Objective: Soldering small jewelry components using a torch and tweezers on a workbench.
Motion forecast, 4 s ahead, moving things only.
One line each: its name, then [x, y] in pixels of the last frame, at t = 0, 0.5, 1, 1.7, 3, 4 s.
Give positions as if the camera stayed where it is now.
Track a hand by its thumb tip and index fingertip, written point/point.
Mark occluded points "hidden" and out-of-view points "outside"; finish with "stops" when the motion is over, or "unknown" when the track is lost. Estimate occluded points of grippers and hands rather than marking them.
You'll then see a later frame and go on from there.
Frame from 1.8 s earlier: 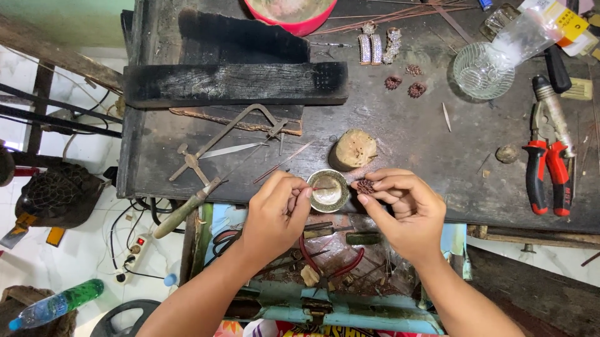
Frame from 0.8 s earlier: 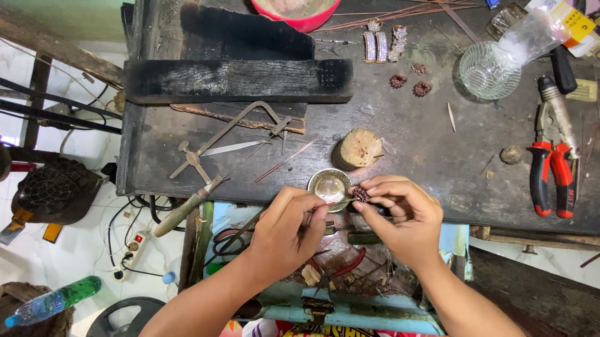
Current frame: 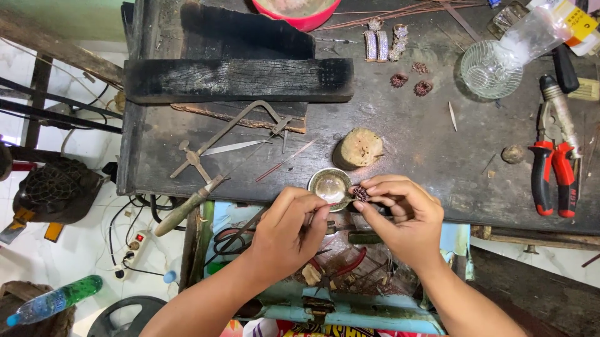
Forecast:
thin red applicator stick: [334, 203] [333, 201] [334, 202] [323, 189] [330, 198] [332, 200]
left hand: [325, 218]/[325, 205] [322, 214]/[321, 202] [324, 215]/[323, 205] [311, 188]/[312, 194] [318, 201]/[320, 201] [321, 206]/[323, 202]
right hand: [358, 205]/[371, 196] [358, 206]/[367, 193] [359, 204]/[363, 187] [364, 197]/[372, 180] [358, 202]/[363, 183] [361, 200]/[364, 183]

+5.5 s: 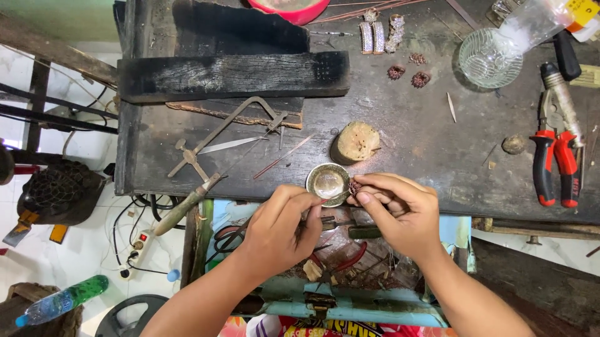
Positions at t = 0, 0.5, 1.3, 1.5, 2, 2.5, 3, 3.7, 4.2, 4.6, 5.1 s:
thin red applicator stick: [330, 198] [330, 199] [318, 185] [319, 185] [320, 185] [327, 193] [327, 194] [329, 196] [329, 197] [321, 187] [315, 186]
left hand: [317, 206]/[322, 202] [318, 206]/[321, 204] [305, 186]/[305, 192] [306, 185]/[307, 191] [306, 185]/[307, 193] [311, 195]/[314, 196] [312, 197]/[316, 197] [314, 200]/[317, 199] [313, 203]/[316, 201] [305, 191]/[310, 194] [306, 185]/[301, 178]
right hand: [361, 191]/[360, 176] [361, 192]/[358, 177] [362, 191]/[364, 171] [362, 192]/[365, 172] [360, 195]/[366, 174] [363, 194]/[360, 176] [364, 192]/[358, 179] [365, 191]/[354, 182] [366, 187]/[353, 183] [373, 193]/[365, 174] [365, 204]/[366, 185]

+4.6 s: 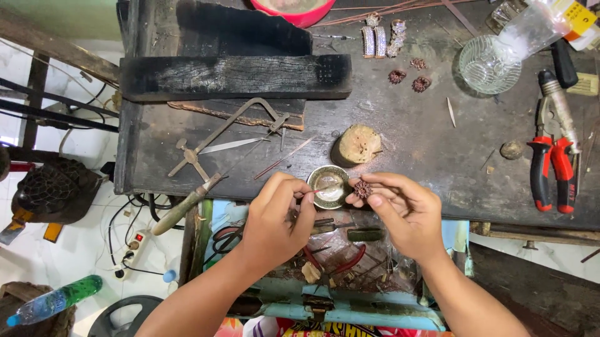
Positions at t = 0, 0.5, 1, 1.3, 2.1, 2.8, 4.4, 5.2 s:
small round copper ornament: [362, 189] [361, 196] [346, 203] [328, 176] [237, 73] stops
jeweler's saw with wooden handle: [213, 160] [213, 160] [213, 160] [213, 160] [213, 160] [212, 163] [175, 325] [175, 325]
light blue tool drawer: [329, 260] [329, 260] [329, 260] [329, 260] [329, 260] [329, 260] [315, 237] [329, 231]
left hand: [307, 192]/[311, 195] [307, 187]/[302, 179] [291, 178]/[290, 170] [286, 185]/[288, 174] [287, 194]/[286, 182] [198, 207]/[191, 199] outside [84, 206]/[83, 199]
right hand: [374, 195]/[366, 177] [366, 206]/[367, 188] [351, 216]/[344, 190] [327, 194]/[324, 162] [230, 79]/[230, 65] [302, 307]/[305, 290] [313, 276]/[345, 260] [309, 279]/[331, 267]

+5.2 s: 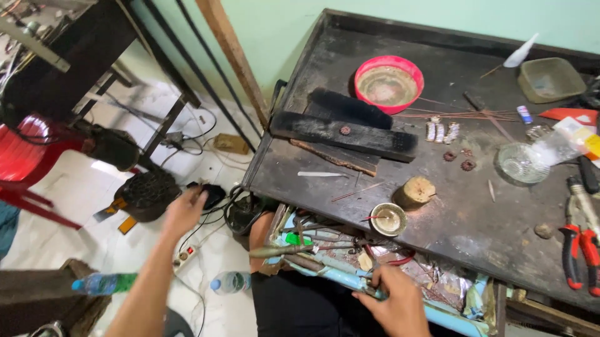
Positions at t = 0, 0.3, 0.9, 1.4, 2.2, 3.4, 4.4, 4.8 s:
gas soldering torch with hose: hidden hidden [265, 232] [412, 237] [374, 215] [355, 200] [331, 170] [330, 164]
green lighter: [298, 241] [298, 241] [298, 241] [311, 233] [324, 215] [323, 238] [323, 232] [323, 232]
left hand: [204, 194]/[201, 191] [255, 148]/[253, 158] [282, 260]/[287, 258] [316, 246]/[313, 243] [322, 216]/[323, 218] [330, 237]/[321, 222] [322, 208]/[323, 184] [320, 203]/[321, 184]
right hand: [353, 296]/[375, 289] [336, 291]/[344, 301] [319, 290]/[314, 243] [394, 283]/[378, 266] [367, 265]/[380, 236] [343, 251]/[362, 210] [300, 317]/[290, 283] [313, 317]/[291, 280]

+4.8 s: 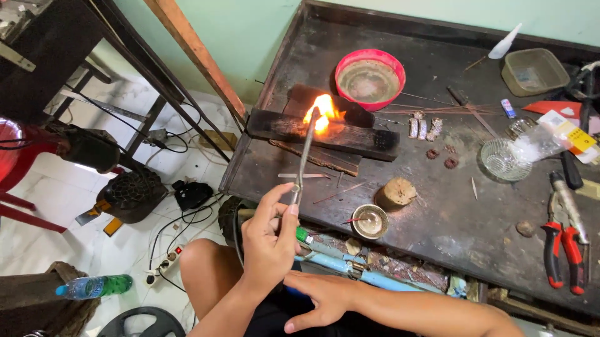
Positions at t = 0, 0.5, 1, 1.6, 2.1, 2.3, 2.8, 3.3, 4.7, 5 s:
left hand: [293, 209]/[294, 189] [300, 210]/[302, 188] [298, 213]/[302, 191] [294, 206]/[294, 184] [298, 211]/[300, 188] [295, 210]/[296, 187] [295, 209]/[295, 187] [298, 211]/[299, 188] [298, 196]/[303, 174] [288, 201]/[288, 180]
right hand: [289, 327]/[269, 287] [291, 321]/[270, 284] [297, 320]/[270, 279] [297, 314]/[273, 278] [294, 309]/[274, 296] [296, 312]/[277, 292] [297, 312]/[282, 286] [298, 312]/[275, 282] [301, 313]/[279, 271] [300, 310]/[275, 272]

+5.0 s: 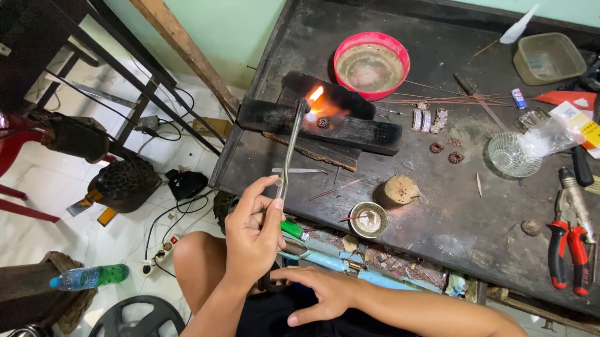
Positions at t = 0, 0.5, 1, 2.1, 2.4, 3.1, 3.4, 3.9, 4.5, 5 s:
gas soldering torch with hose: [288, 157] [292, 170] [300, 173] [322, 170] [296, 152] [278, 165] [278, 165] [285, 172] [319, 188] [338, 186]
left hand: [279, 202]/[280, 180] [281, 219]/[281, 195] [288, 225]/[289, 201] [307, 210]/[317, 186] [282, 193]/[287, 168] [267, 214]/[265, 190] [268, 216]/[266, 190] [275, 224]/[273, 199] [306, 236]/[309, 216] [321, 233]/[331, 211]
right hand: [293, 316]/[268, 274] [290, 325]/[260, 283] [289, 326]/[268, 300] [295, 329]/[271, 282] [295, 325]/[266, 269] [293, 322]/[264, 271] [294, 324]/[265, 272] [294, 325]/[267, 271] [298, 332]/[273, 296] [297, 331]/[264, 283]

